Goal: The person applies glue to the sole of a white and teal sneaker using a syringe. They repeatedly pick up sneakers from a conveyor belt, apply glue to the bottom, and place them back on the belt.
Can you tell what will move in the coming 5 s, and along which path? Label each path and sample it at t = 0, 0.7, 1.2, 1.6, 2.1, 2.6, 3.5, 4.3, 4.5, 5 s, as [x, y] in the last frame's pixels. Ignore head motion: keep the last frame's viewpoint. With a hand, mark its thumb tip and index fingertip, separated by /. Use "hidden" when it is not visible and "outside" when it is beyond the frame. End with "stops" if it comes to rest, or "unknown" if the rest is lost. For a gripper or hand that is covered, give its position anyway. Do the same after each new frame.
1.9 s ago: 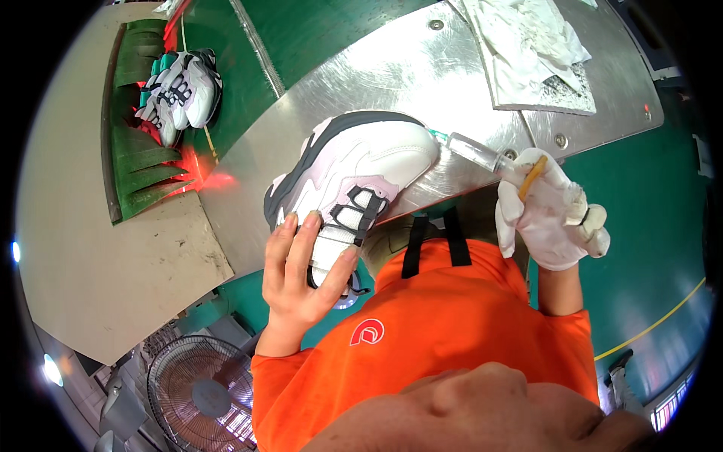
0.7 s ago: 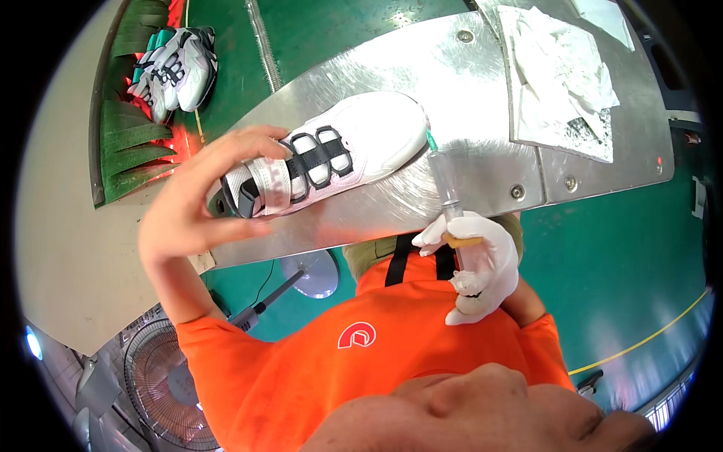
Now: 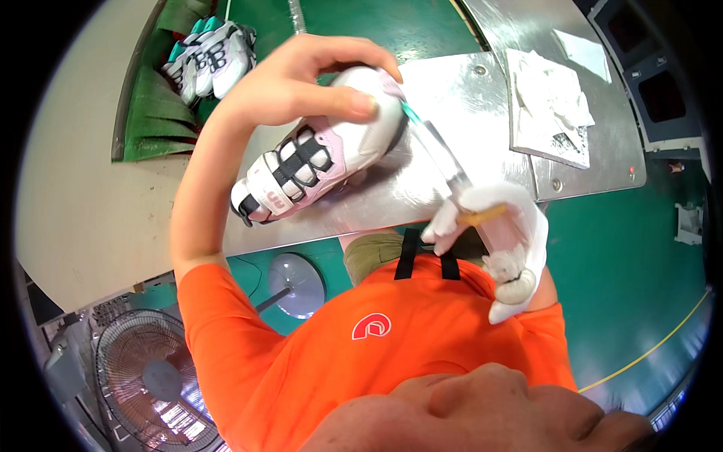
glue syringe with teal tip: [458, 181] [281, 151] [507, 56] [524, 112] [575, 131] [460, 145] [430, 115] stops
white and teal sneaker: [322, 153] [237, 168] [322, 202] [357, 202] [339, 103] [344, 135] [346, 161] stops
left hand: [366, 112]/[384, 83] [187, 109]/[206, 77] [402, 186]/[414, 52] [441, 194]/[465, 78] [258, 114]/[253, 103] [355, 120]/[314, 98] [350, 137]/[327, 115] stops
right hand: [484, 317]/[454, 197] [344, 264]/[295, 147] [493, 213]/[533, 58] [473, 226]/[521, 111] [538, 209]/[580, 128] [426, 188]/[454, 119] [387, 177]/[403, 126] [394, 170]/[409, 127] stops

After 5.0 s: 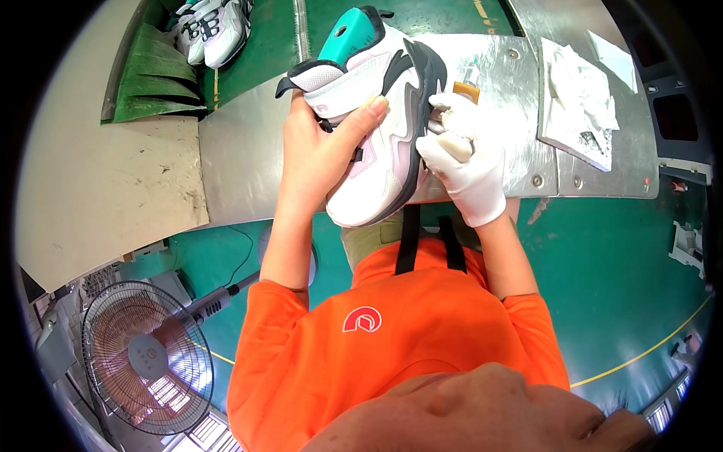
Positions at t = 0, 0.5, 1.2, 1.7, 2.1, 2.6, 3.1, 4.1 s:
glue syringe with teal tip: [468, 86] [466, 86] [469, 90] [583, 128] [576, 143] [570, 120] [586, 152] [569, 159]
white and teal sneaker: [371, 119] [372, 117] [365, 117] [254, 12] [246, 8] stops
white and teal sneaker: hidden hidden hidden outside outside outside [407, 139] [384, 143]
left hand: [380, 101]/[348, 80] [379, 103]/[345, 81] [361, 90]/[335, 76] outside/[228, 1] outside outside [356, 206]/[414, 232] [334, 181]/[349, 169]
right hand: [416, 142]/[436, 102] [414, 144]/[433, 100] [422, 151]/[440, 107] [545, 172]/[592, 123] [538, 201]/[563, 139] [523, 155]/[564, 116] [552, 190]/[583, 136] [552, 214]/[574, 144]

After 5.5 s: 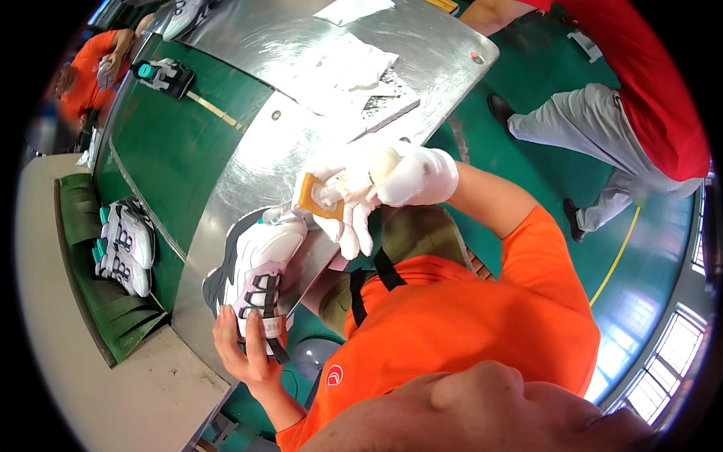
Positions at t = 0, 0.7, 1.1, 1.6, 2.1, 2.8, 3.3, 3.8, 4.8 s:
glue syringe with teal tip: [305, 203] [316, 193] [337, 195] [353, 194] [363, 195] [367, 201] [350, 221] [341, 227] [336, 214]
white and teal sneaker: [258, 277] [258, 276] [258, 273] [262, 274] [263, 274] [264, 274] [263, 274] [253, 272] [225, 230]
left hand: [274, 317]/[250, 311] [276, 317]/[250, 313] [275, 322]/[261, 312] [276, 320]/[268, 312] [276, 320]/[273, 309] [279, 319]/[278, 306] [278, 318]/[276, 303] [274, 318]/[258, 298] [186, 297]/[192, 225]
right hand: [378, 202]/[305, 202] [388, 197]/[316, 192] [432, 180]/[331, 186] [483, 186]/[349, 186] [490, 204]/[361, 184] [499, 229]/[370, 198] [444, 285]/[354, 208] [420, 324]/[345, 220] [381, 283]/[331, 228]

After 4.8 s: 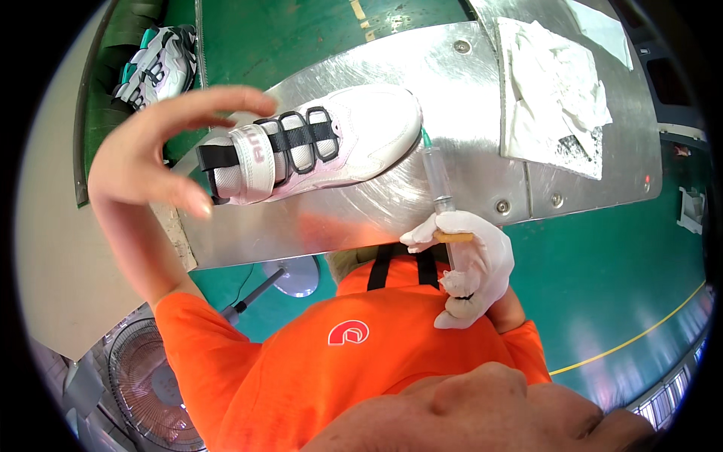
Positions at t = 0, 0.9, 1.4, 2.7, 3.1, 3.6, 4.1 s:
glue syringe with teal tip: [444, 206] [386, 170] [237, 104] [349, 123] [482, 81] [548, 151] [540, 136]
white and teal sneaker: [311, 145] [279, 188] [256, 157] [291, 144] [272, 84] [220, 15] [201, 37]
left hand: [207, 223]/[262, 103] [167, 123]/[210, 42] [144, 123]/[173, 83] [185, 103]/[220, 89] [172, 72]/[196, 63] [191, 7]/[174, 14] outside
right hand: [432, 302]/[431, 222] [448, 425]/[387, 135] [279, 261]/[285, 100] [460, 186]/[360, 91] [496, 194]/[496, 76] [470, 220]/[535, 149] [468, 205]/[528, 136]

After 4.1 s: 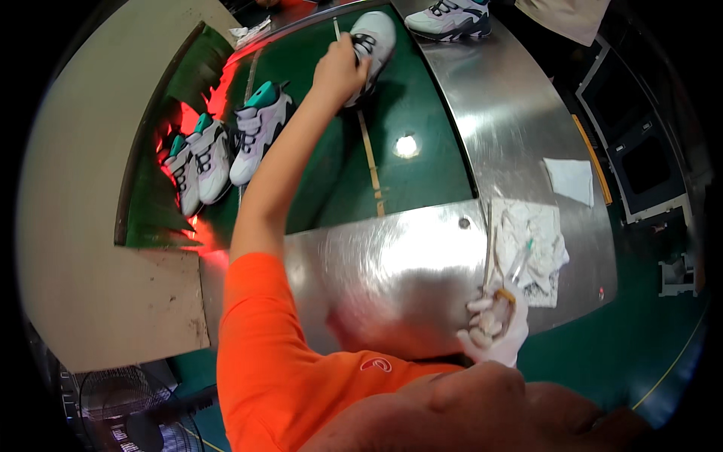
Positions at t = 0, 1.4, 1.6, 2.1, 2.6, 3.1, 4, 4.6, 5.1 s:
glue syringe with teal tip: [512, 280] [469, 341] [475, 339] [476, 345] [476, 352] [475, 359] [447, 340] [435, 331] [434, 328]
white and teal sneaker: [368, 54] [346, 318] [345, 321] [345, 321] [348, 320] [350, 317] [360, 292] [355, 283] [336, 273]
left hand: [361, 67]/[342, 48] [333, 368]/[335, 369] [337, 370]/[341, 373] [341, 372]/[342, 374] [340, 371]/[346, 372] [344, 370]/[348, 372] [324, 338]/[328, 318] [295, 318]/[331, 252] [412, 271]/[416, 253]
right hand: [457, 332]/[503, 281] [534, 396]/[466, 338] [539, 391]/[471, 334] [532, 398]/[474, 338] [527, 415]/[480, 340] [521, 426]/[477, 347] [439, 419]/[436, 346] [418, 396]/[420, 341] [425, 401]/[430, 332]

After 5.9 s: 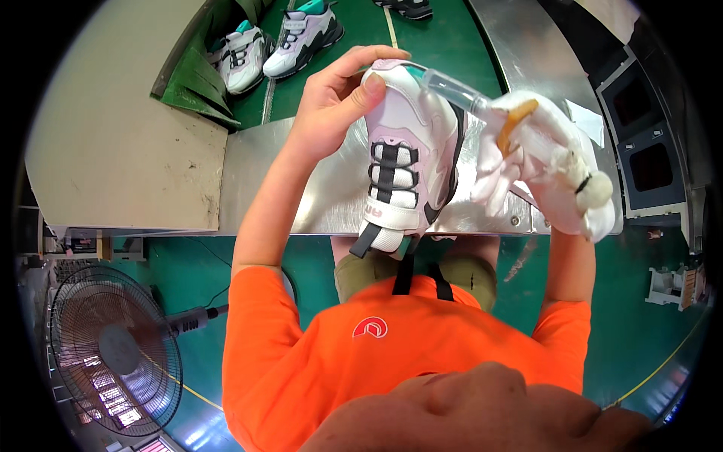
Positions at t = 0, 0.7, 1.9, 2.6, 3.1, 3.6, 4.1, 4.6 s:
glue syringe with teal tip: [491, 111] [455, 100] [485, 147] [546, 26] [623, 63] [564, 170] [571, 185] [584, 186]
white and teal sneaker: [407, 153] [384, 152] [378, 159] [502, 196] [512, 211] [488, 163] [332, 31] [312, 26]
left hand: [382, 83]/[398, 56] [323, 77]/[346, 67] [321, 85]/[345, 92] [557, 182]/[544, 101] [580, 195]/[569, 99] [509, 106]/[504, 74] [321, 55]/[316, 65] [325, 45]/[331, 33]
right hand: [551, 151]/[479, 105] [534, 145]/[458, 98] [553, 179]/[490, 140] [506, 43]/outside [585, 79]/[628, 55] [526, 184]/[565, 157] [527, 202]/[569, 180] [542, 188]/[579, 176]

